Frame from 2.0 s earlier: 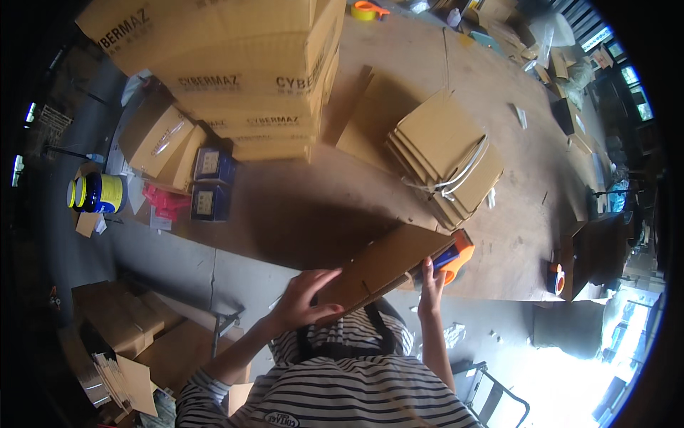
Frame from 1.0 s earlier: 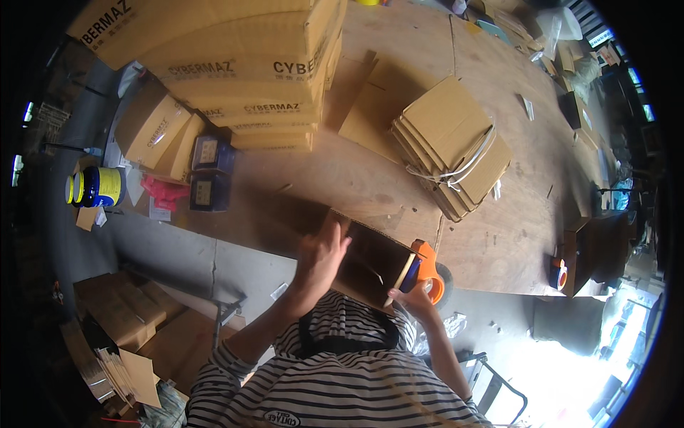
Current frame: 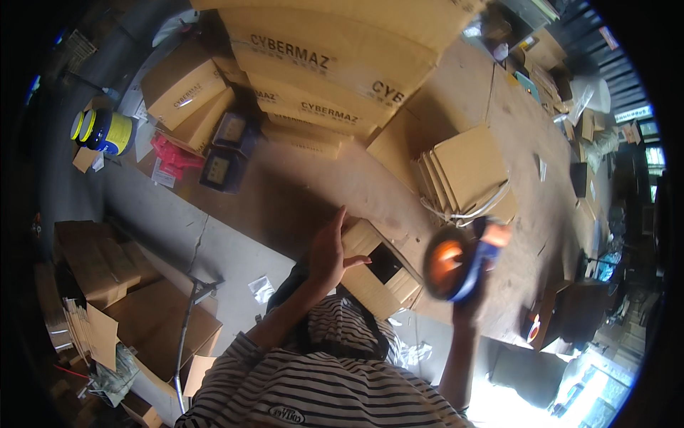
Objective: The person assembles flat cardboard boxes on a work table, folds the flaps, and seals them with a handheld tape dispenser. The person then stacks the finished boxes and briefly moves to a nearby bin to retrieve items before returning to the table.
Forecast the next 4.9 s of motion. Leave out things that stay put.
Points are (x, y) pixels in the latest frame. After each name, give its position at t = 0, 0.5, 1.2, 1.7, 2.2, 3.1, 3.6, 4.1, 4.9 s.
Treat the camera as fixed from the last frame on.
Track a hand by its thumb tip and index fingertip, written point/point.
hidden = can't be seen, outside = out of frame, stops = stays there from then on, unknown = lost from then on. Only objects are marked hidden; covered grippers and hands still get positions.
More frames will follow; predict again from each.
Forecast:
small brown cardboard box: (376, 270) (364, 265) (361, 257) (364, 262) (385, 267) (364, 284) (350, 261) (355, 212) (385, 261)
orange and blue tape dispenser with dark tape: (464, 260) (407, 292) (379, 293) (381, 285) (386, 290) (409, 306) (449, 275) (453, 278) (453, 278)
left hand: (365, 259)/(342, 210) (361, 241)/(358, 218) (337, 228)/(335, 234) (342, 228)/(336, 227) (380, 231)/(384, 202) (344, 318)/(400, 288) (324, 280)/(359, 284) (330, 248)/(336, 216) (413, 341)/(422, 336)
right hand: (487, 269)/(470, 254) (423, 298)/(407, 294) (385, 304)/(384, 311) (387, 288)/(381, 303) (387, 296)/(384, 311) (397, 294)/(408, 298) (428, 265)/(441, 270) (416, 295)/(427, 298) (428, 391)/(428, 392)

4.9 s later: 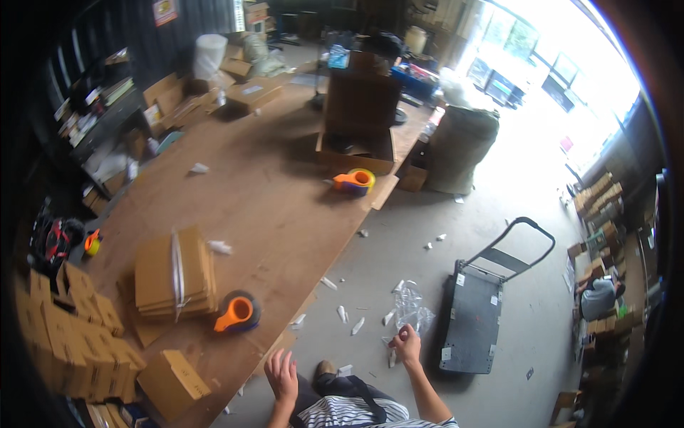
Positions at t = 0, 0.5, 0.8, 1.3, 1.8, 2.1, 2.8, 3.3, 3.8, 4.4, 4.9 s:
left hand: (296, 363)/(290, 354) (375, 237)/(376, 230) (437, 196)/(439, 190) (444, 146)/(443, 142) (423, 99)/(423, 101) (420, 79)/(420, 76) (425, 91)/(424, 91) (421, 90)/(425, 90) (410, 82)/(409, 78) (410, 74)/(411, 70) (407, 78)/(409, 77)
right hand: (396, 336)/(399, 335) (453, 270)/(456, 271) (485, 284)/(487, 286) (501, 194)/(503, 194) (489, 175)/(491, 179) (479, 160)/(481, 163) (478, 160)/(480, 165) stops

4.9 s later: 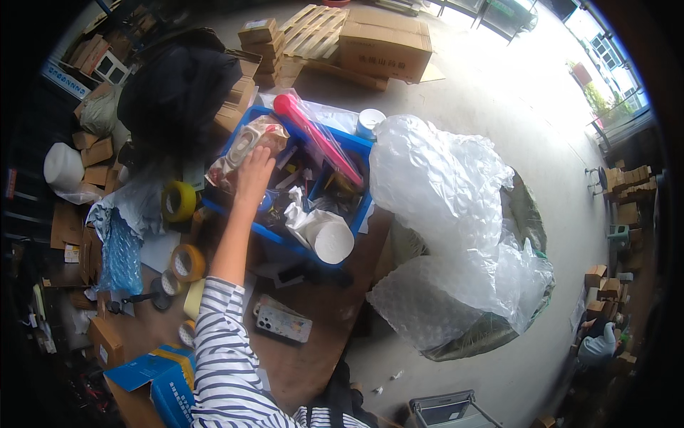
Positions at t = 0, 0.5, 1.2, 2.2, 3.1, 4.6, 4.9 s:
yellow and black utility knife: hidden hidden (313, 236) outside outside outside outside
red and white printed plastic bag: (246, 150) (260, 151) (260, 151) hidden hidden hidden hidden
left hand: (267, 167)/(274, 156) (293, 166)/(295, 162) (306, 267)/(289, 276) outside outside outside outside
right hand: outside outside (407, 417)/(407, 410) outside outside outside outside

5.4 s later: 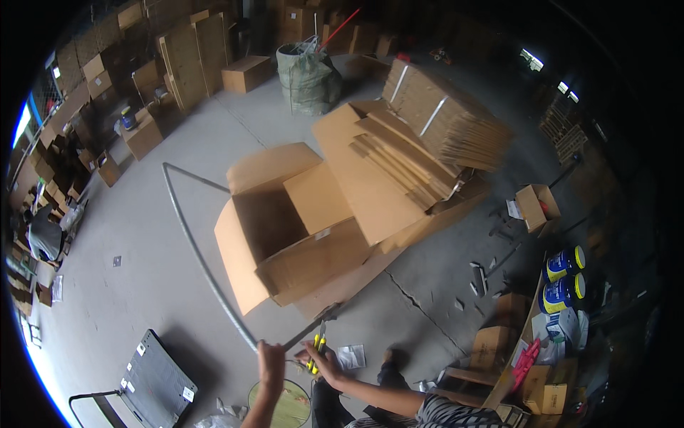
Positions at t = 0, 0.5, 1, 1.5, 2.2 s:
yellow and black utility knife: (316, 354) (438, 315) (493, 235) (481, 167) (423, 115)
metal-handled cart loaded with cardboard: (342, 209) (342, 192) (362, 176) stops
large sealed carton with red-printed tape: hidden hidden (451, 140) (451, 140) (430, 166)
left hand: (276, 352)/(275, 353) (230, 348)/(221, 336) (401, 269)/(399, 274) (404, 232)/(405, 237) (422, 220)/(419, 223)
right hand: (309, 345)/(304, 347) (431, 304)/(426, 311) (485, 229)/(481, 230) (477, 167)/(473, 161) (420, 123)/(417, 121)

